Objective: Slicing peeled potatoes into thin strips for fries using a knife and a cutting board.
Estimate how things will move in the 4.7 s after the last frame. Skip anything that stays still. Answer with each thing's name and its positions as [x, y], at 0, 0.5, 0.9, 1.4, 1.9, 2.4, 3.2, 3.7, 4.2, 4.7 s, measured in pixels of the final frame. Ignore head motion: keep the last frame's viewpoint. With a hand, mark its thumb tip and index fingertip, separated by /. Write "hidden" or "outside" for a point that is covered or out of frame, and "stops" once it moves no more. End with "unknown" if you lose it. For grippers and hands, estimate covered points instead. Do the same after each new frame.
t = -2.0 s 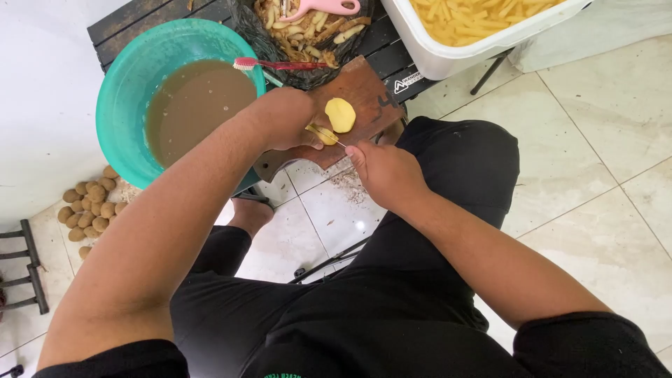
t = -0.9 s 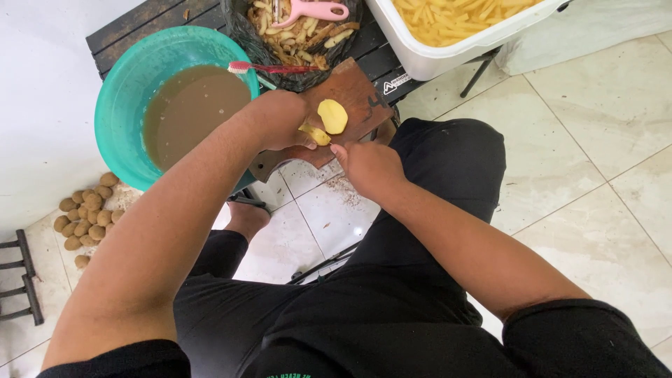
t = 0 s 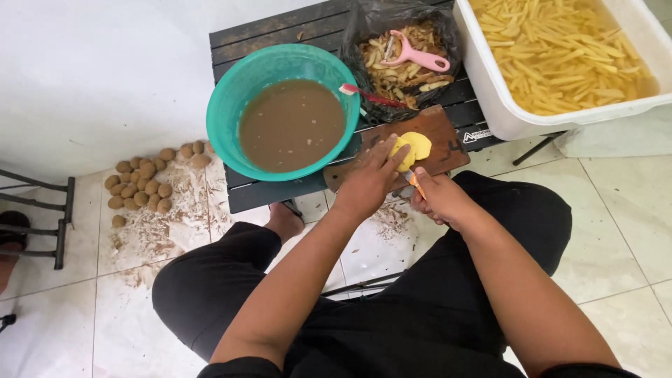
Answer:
peeled potato chunk: [399, 155] [379, 154] [384, 158] stops
left hand: [396, 174]/[408, 145] [377, 189]/[378, 156] [367, 194]/[373, 160] [366, 196]/[373, 161] [362, 197]/[374, 162] [361, 197]/[374, 161] [362, 196]/[374, 160] [362, 196]/[375, 161] [362, 200]/[374, 164] [386, 186]/[373, 152]
right hand: [421, 170]/[417, 203] [419, 178]/[418, 198] [415, 177]/[413, 201] [413, 176]/[413, 201] [413, 177]/[413, 202] [414, 177]/[413, 202] [413, 178]/[413, 203] [414, 178]/[412, 203] [410, 183]/[411, 209] [424, 184]/[419, 203]

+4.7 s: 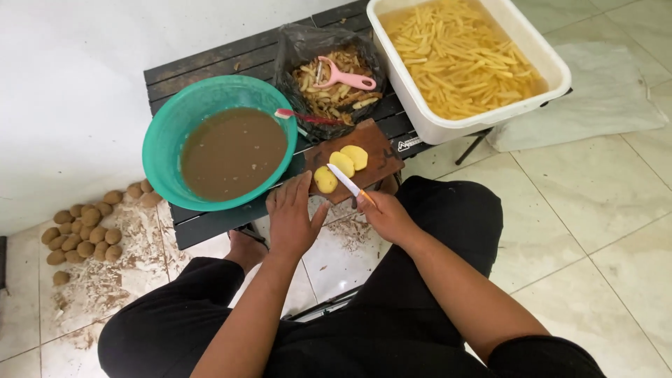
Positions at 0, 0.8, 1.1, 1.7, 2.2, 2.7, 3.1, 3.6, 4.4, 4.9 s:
small knife with orange handle: [354, 189] [359, 197] [355, 197] [364, 191] [345, 209] [347, 204] [353, 195] [368, 201] [351, 196] [343, 193]
left hand: [327, 203]/[310, 173] [332, 198]/[324, 174] [331, 197]/[326, 165] [323, 193]/[321, 171] [319, 191]/[319, 174] [323, 198]/[329, 179] [314, 197]/[318, 187] [317, 197]/[321, 187] stops
right hand: [361, 195]/[361, 214] [358, 207]/[368, 220] [364, 203]/[354, 215] [372, 202]/[358, 211] [351, 217]/[344, 222] [354, 216]/[348, 216] [371, 205]/[360, 220] [386, 205]/[381, 221] [363, 189]/[376, 216] [353, 190]/[370, 209]

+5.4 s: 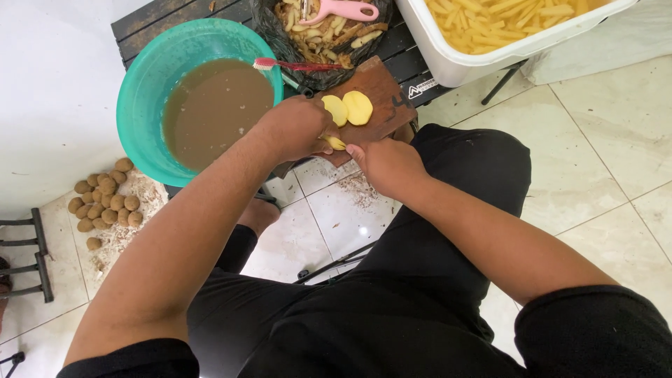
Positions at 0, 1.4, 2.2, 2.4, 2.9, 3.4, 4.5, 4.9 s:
small knife with orange handle: [344, 145] [355, 149] [355, 151] [392, 140] [427, 96] [352, 142] [382, 124] [376, 135]
peeled potato chunk: [334, 142] [327, 137] [329, 138] [329, 139] [331, 140] [333, 142] [332, 127] [332, 131]
round potato slice: [357, 107] [357, 107] [357, 107] [357, 107] [366, 98] [350, 93] stops
round potato slice: [334, 110] [330, 102] [332, 99] [338, 101] [343, 96] [349, 89] stops
potato slice with dark spot: hidden [336, 128] [338, 128] [338, 128] [338, 128] [338, 128] [364, 107] [357, 110]
left hand: [327, 152]/[329, 137] [319, 140]/[322, 130] [321, 136]/[322, 130] [324, 127]/[333, 112] [358, 114]/[362, 80] [330, 145]/[325, 135] [325, 138]/[326, 122] [330, 145]/[338, 126]
right hand: [351, 143]/[374, 169] [370, 141]/[379, 177] [369, 145]/[380, 180] [411, 136]/[416, 167] [446, 95]/[433, 125] [361, 139]/[378, 166] [392, 120]/[403, 147] [392, 130]/[409, 159]

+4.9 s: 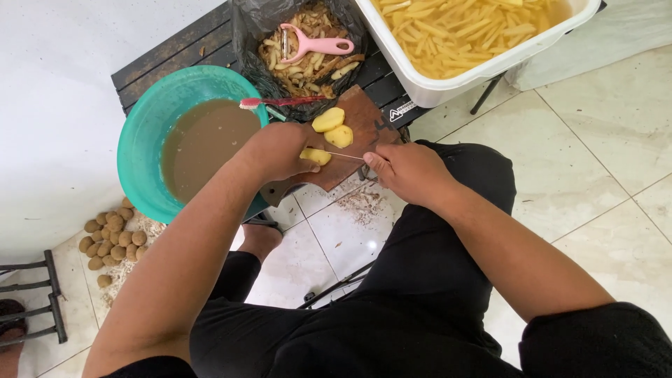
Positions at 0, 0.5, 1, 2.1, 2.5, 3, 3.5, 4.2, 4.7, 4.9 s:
small knife with orange handle: [355, 158] [342, 157] [340, 152] [328, 155] [326, 154] [331, 160] [341, 158] stops
left hand: [314, 170]/[321, 151] [319, 172]/[327, 155] [319, 169]/[325, 151] [320, 170]/[324, 152] [316, 168]/[325, 150] [317, 169]/[320, 152] [316, 164]/[318, 143] [309, 162]/[308, 153] stops
right hand: [369, 152]/[389, 178] [355, 147]/[376, 173] [351, 142]/[374, 172] [333, 148]/[360, 174] [331, 152]/[356, 174] [341, 153]/[366, 185] [344, 146]/[362, 179] [352, 152]/[362, 182] [347, 160]/[368, 177] [349, 163]/[367, 176]

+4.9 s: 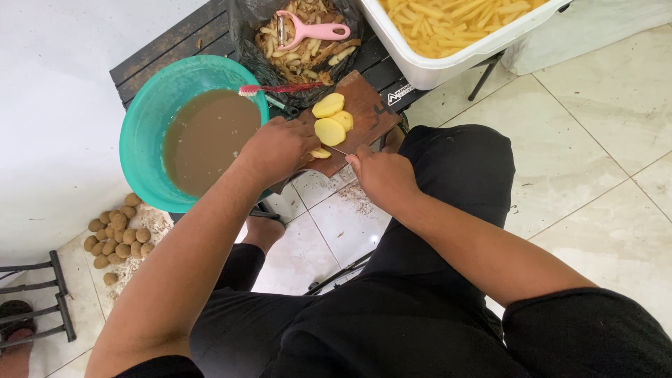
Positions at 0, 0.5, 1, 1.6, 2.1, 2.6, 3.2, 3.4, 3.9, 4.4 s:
small knife with orange handle: [342, 152] [360, 142] [345, 153] [332, 150] [328, 151] [330, 154] [335, 153] [331, 154] [342, 160] [348, 155]
left hand: [310, 157]/[307, 149] [312, 158]/[313, 147] [316, 158]/[325, 147] [316, 158]/[322, 145] [315, 157]/[321, 145] [315, 160]/[321, 145] [318, 151]/[319, 139] [317, 151]/[314, 150] [312, 153]/[309, 156] [328, 168]/[319, 148]
right hand: [349, 154]/[367, 167] [373, 146]/[386, 173] [358, 143]/[381, 171] [338, 142]/[369, 166] [334, 146]/[364, 168] [338, 148]/[363, 179] [333, 140]/[359, 169] [337, 141]/[363, 172] [353, 152]/[377, 186] [361, 168]/[357, 157]

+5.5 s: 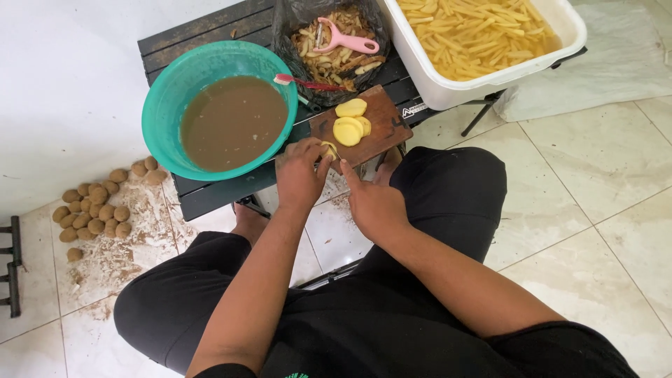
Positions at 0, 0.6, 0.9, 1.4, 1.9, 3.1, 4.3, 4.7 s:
right hand: [355, 193]/[345, 160] [355, 193]/[344, 160] [351, 191]/[340, 160] [351, 181]/[348, 149] [349, 197]/[340, 160] [353, 189]/[347, 157] [338, 185]/[334, 155] [361, 180]/[354, 151]

